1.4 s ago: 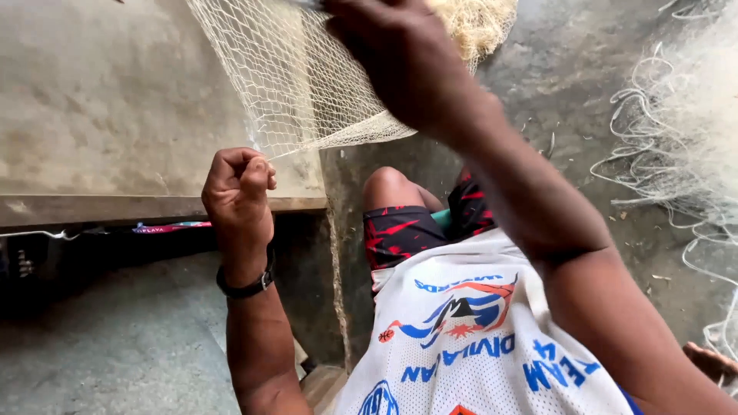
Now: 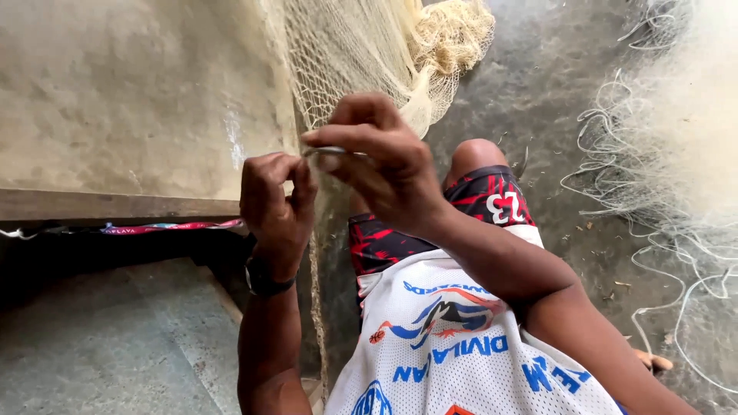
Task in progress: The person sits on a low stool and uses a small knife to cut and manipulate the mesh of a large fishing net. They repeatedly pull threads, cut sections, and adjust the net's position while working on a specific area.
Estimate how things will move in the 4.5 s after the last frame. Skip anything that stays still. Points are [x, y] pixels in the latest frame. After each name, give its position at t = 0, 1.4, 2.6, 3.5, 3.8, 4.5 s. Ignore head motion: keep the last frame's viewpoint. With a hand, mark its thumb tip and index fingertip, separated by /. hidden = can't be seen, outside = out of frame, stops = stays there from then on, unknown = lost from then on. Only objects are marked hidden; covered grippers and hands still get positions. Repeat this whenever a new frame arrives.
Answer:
beige fishing net: [363, 52] [358, 71] [375, 75] [367, 95] [381, 89] [367, 78]
slim gray netting needle: [331, 150] hidden [342, 309] outside outside [325, 162]
left hand: [302, 168]/[297, 164] [293, 158]/[294, 158] [292, 176]/[293, 180] [300, 209]/[295, 205] [299, 192]/[299, 191] [303, 177]/[303, 172]
right hand: [324, 162]/[312, 138] [350, 187]/[348, 179] [358, 300]/[344, 290] outside/[287, 408] [285, 408]/[239, 392] [345, 165]/[333, 152]

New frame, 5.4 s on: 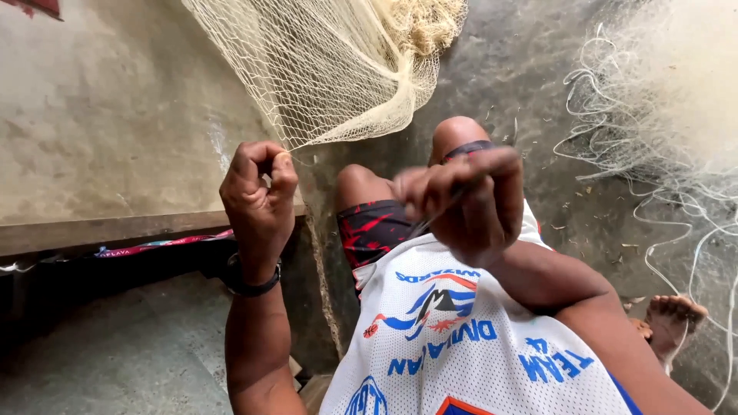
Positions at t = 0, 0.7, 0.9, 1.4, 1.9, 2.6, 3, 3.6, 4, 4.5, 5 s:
beige fishing net: [334, 63] [316, 72] [310, 79] [312, 83] [304, 65] [315, 70] [333, 66] [331, 68] [312, 79] [303, 87] [305, 90]
slim gray netting needle: [429, 219] [339, 295] [338, 322] outside [291, 168] [263, 194] [307, 223] [347, 232] [342, 284] [340, 298] [335, 312]
left hand: [281, 155]/[284, 158] [269, 182]/[272, 187] [257, 197]/[258, 196] [265, 202]/[261, 202] [253, 193]/[258, 190] [281, 191]/[281, 187] [295, 182]/[298, 182] [273, 162]/[275, 164] [262, 183]/[266, 186] [280, 208]/[280, 210] [264, 188]/[269, 202]
right hand: [473, 188]/[451, 184] [352, 290]/[345, 281] [347, 316]/[341, 310] [282, 401]/[280, 380] [307, 164]/[292, 155] [288, 201]/[272, 177] [321, 243]/[299, 232] [355, 224]/[345, 221] [350, 275]/[337, 267] [348, 287]/[344, 282] [342, 298]/[341, 296]

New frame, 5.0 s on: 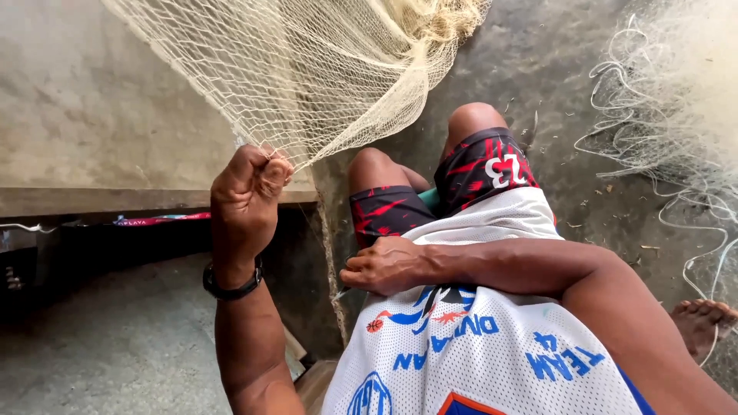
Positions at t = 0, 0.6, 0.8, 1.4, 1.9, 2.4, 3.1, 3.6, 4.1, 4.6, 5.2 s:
beige fishing net: [323, 63] [322, 69] [318, 67] [352, 39] [329, 69] [329, 78] [332, 81] [340, 77] [341, 63] [339, 47] [333, 35]
slim gray netting needle: [343, 293] [344, 302] [342, 311] [301, 322] [314, 254] [334, 155] [334, 232] [359, 170] [339, 166] [323, 173] [317, 179]
left hand: [278, 161]/[282, 175] [274, 154]/[278, 174] [262, 158]/[272, 170] [325, 169]/[331, 145] [290, 160]/[308, 134] [305, 178]/[329, 141] [308, 181]/[344, 159] [304, 171]/[337, 149] [291, 170]/[318, 147] [281, 175]/[308, 152] [272, 181]/[298, 161]
right hand: [350, 280]/[349, 278] [351, 288]/[349, 287] [350, 304]/[349, 298] [321, 325]/[300, 300] [410, 203]/[383, 184] [354, 142]/[343, 141] [331, 247]/[329, 256] [381, 168]/[364, 161] [368, 160]/[341, 160] [352, 166]/[336, 164] [340, 173]/[327, 171]

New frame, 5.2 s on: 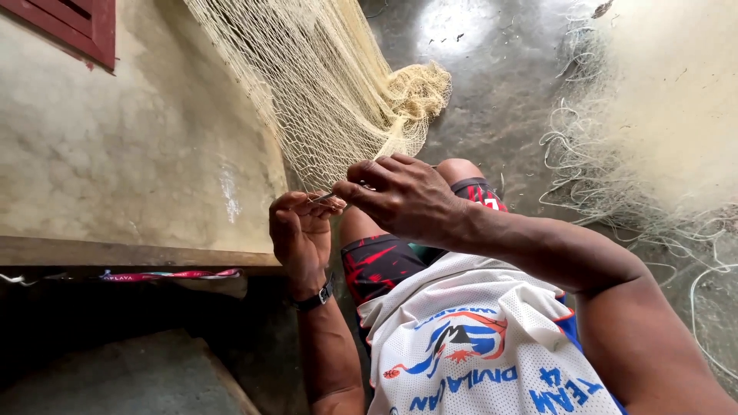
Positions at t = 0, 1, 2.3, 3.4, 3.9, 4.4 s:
beige fishing net: [337, 92] [352, 104] [349, 109] [332, 106] [333, 76] [290, 129]
slim gray netting needle: [327, 196] hidden [538, 130] [542, 112] [500, 61] [399, 19]
left hand: [277, 214]/[302, 196] [299, 204]/[318, 181] [324, 208]/[318, 196] [319, 211]/[319, 205] [336, 177]/[339, 179] [223, 254]/[226, 242]
right hand: [348, 191]/[336, 189] [429, 295]/[415, 302] [492, 159]/[459, 157] [517, 102]/[495, 107] [497, 33]/[483, 32] outside

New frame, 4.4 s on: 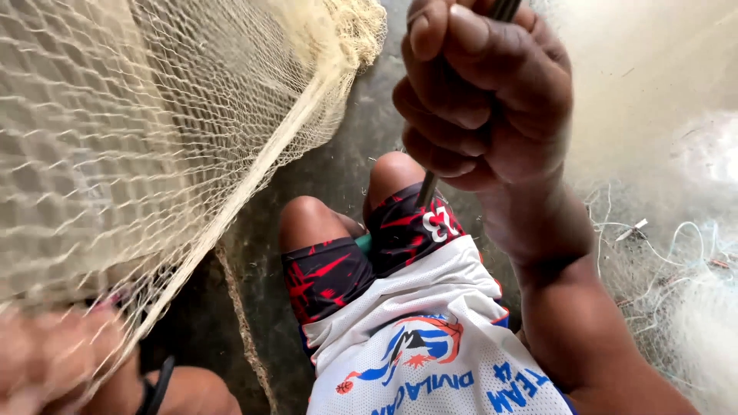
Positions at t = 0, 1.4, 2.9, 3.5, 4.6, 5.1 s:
beige fishing net: [184, 133] [281, 95] [346, 114] [334, 150] hidden hidden
slim gray netting needle: [461, 110] [595, 73] [404, 265] [438, 286] hidden hidden
left hand: [107, 359]/[107, 334] [299, 286]/[311, 287] [357, 285]/[360, 272] [384, 365]/[385, 353] unknown
right hand: [457, 21]/[423, 47] [569, 36]/[561, 46] [394, 283]/[383, 280] [423, 338]/[402, 304] unknown

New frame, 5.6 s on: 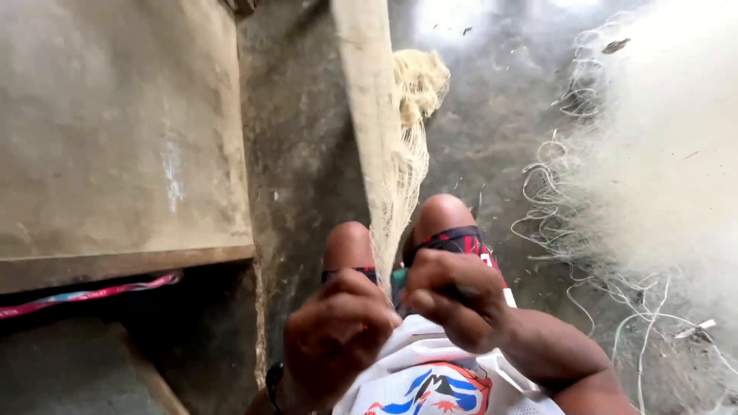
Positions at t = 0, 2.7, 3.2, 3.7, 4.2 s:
beige fishing net: [390, 127] hidden hidden [430, 65] [448, 130]
slim gray netting needle: [455, 294] [435, 265] [435, 265] [435, 265] hidden
small dark knife with wooden handle: hidden [527, 214] [476, 215] [509, 182] [514, 259]
right hand: [419, 300]/[412, 305] [511, 261]/[488, 256] [458, 225]/[473, 232] [503, 182]/[505, 188] [498, 273]/[490, 260]

